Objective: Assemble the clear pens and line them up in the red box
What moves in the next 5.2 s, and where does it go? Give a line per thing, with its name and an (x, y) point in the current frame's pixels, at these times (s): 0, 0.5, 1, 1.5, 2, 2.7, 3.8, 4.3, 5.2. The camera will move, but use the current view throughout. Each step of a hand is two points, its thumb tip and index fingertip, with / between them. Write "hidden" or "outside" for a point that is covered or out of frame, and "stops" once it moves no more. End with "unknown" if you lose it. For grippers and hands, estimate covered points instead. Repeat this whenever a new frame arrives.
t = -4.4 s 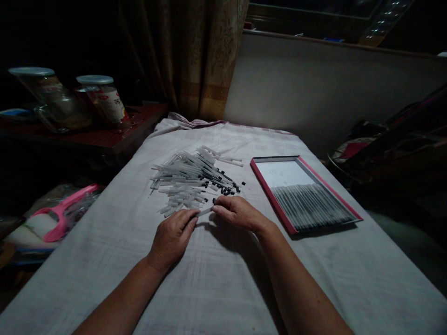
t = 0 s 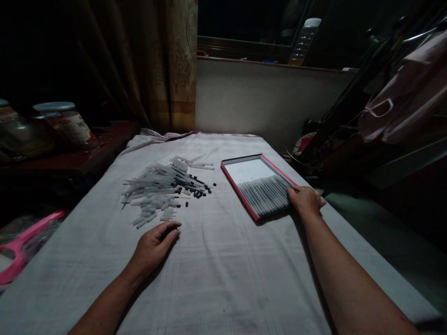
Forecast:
clear pen: (296, 191) (284, 180) hidden hidden hidden hidden hidden hidden hidden
pile of clear pen parts: (163, 188) (163, 188) (163, 188) (165, 189) (167, 194) (173, 204) (168, 202) stops
left hand: (178, 230)/(179, 226) (177, 229)/(179, 227) (168, 222)/(173, 230) (135, 182)/(133, 177) (160, 175)/(159, 172) (152, 202)/(149, 188) (168, 230)/(169, 211) (161, 237)/(164, 231) (140, 228)/(144, 223)
right hand: (290, 188)/(290, 188) (276, 180)/(274, 178) (188, 183)/(189, 178) (185, 162)/(189, 158) (174, 170)/(171, 166) (191, 174)/(188, 170) (193, 209)/(188, 207) (174, 226)/(171, 229) (176, 219)/(177, 218)

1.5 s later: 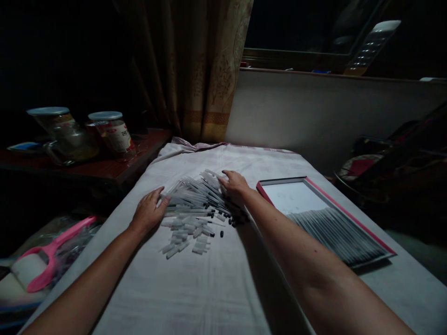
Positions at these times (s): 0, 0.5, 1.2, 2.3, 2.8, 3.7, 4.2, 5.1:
pile of clear pen parts: (196, 207) (196, 212) (206, 228) stops
clear pen: hidden hidden hidden hidden hidden (184, 254) (197, 266) (216, 273)
thin black ink refill: hidden hidden hidden hidden hidden hidden (243, 262) (225, 273)
left hand: (169, 197)/(166, 189) (193, 191)/(190, 186) (188, 228)/(185, 208) (208, 273)/(211, 248) (201, 283)/(201, 270) (176, 264)/(178, 255) (184, 272)/(188, 259) (199, 281)/(203, 270)
right hand: (219, 178)/(222, 173) (205, 185)/(202, 179) (227, 195)/(223, 188) (237, 246)/(229, 242) (214, 267)/(208, 268) (214, 254)/(213, 250) (263, 270)/(256, 266) (246, 275)/(237, 262)

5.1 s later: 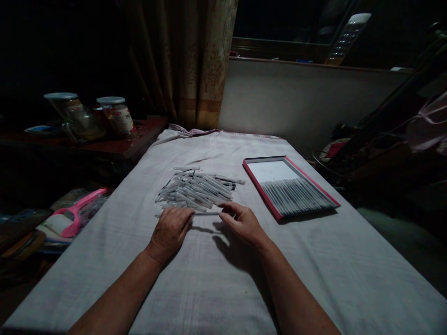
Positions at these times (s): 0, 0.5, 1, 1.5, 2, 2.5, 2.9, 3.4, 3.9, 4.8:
clear pen: (203, 214) (192, 211) (196, 211) (202, 210) (206, 213) (208, 214) (207, 213) (207, 212) (207, 214) (207, 217)
small black end plug: hidden hidden (233, 186) (230, 198) (222, 212) (222, 212) (221, 211) (223, 210) (221, 212) hidden
left hand: (190, 218)/(194, 213) (184, 211)/(185, 206) (188, 214)/(191, 209) (189, 217)/(194, 211) (191, 220)/(196, 213) stops
right hand: (223, 213)/(219, 209) (228, 217)/(227, 216) (238, 188)/(232, 187) (233, 198)/(228, 197) (222, 210)/(223, 211) (220, 214)/(221, 213) (222, 212)/(220, 210) (223, 209)/(224, 211) (223, 214)/(220, 212) (222, 216)/(219, 219)

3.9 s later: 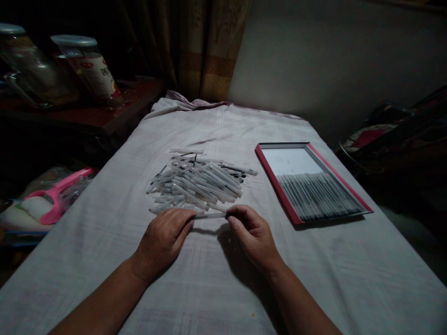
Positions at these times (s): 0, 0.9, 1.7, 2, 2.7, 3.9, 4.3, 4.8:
right hand: (230, 218)/(227, 215) (229, 220)/(224, 223) (229, 219)/(222, 220) (229, 218)/(223, 223) (229, 220)/(223, 220) (229, 219)/(228, 230) (228, 217)/(228, 229) (220, 219)/(217, 214)

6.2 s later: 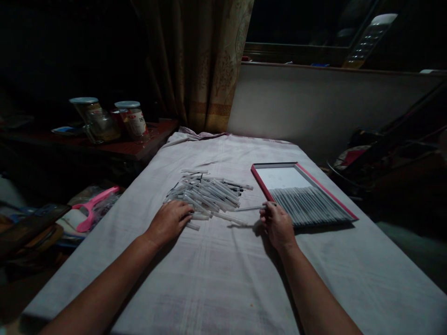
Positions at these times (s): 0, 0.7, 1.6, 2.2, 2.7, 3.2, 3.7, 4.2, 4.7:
clear pen: (249, 208) (245, 211) (220, 217) (218, 217) (217, 221) (217, 225) (335, 200) (341, 207) (328, 196)
clear pen cap: hidden (177, 207) (197, 211) (200, 213) (205, 219) (208, 222) hidden hidden hidden
left hand: (190, 216)/(194, 214) (178, 210)/(182, 208) (199, 207)/(195, 207) (203, 213)/(198, 211) (208, 218)/(204, 217) (211, 222)/(206, 220) (214, 217)/(209, 210) (216, 221)/(210, 217) (205, 214)/(203, 213)
right hand: (264, 201)/(264, 206) (259, 205)/(260, 207) (235, 221)/(230, 216) (235, 222)/(229, 219) (229, 229)/(222, 226) (229, 230)/(221, 230) (327, 196)/(322, 196) (333, 203)/(331, 203) (318, 193)/(316, 191)

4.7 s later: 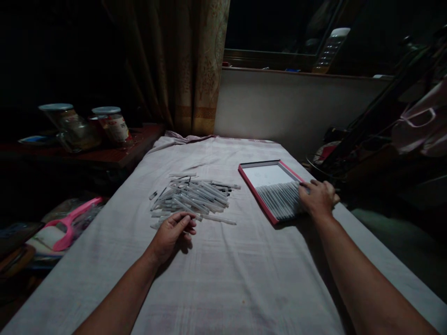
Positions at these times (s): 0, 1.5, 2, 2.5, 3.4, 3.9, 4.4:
clear pen barrel: (220, 220) (212, 223) (207, 226) (195, 220) (189, 214) (192, 216) (192, 217)
thin black ink refill: hidden hidden hidden hidden (233, 185) (211, 195) (207, 199)
left hand: (193, 217)/(192, 216) (187, 227)/(191, 215) (194, 232)/(196, 226) (182, 209)/(183, 210) (191, 221)/(195, 210) stops
right hand: (299, 187)/(297, 185) (230, 220)/(227, 218) (216, 228)/(216, 223) (209, 230)/(206, 232) (243, 181)/(244, 183) (224, 174)/(226, 181) (223, 176)/(225, 183)

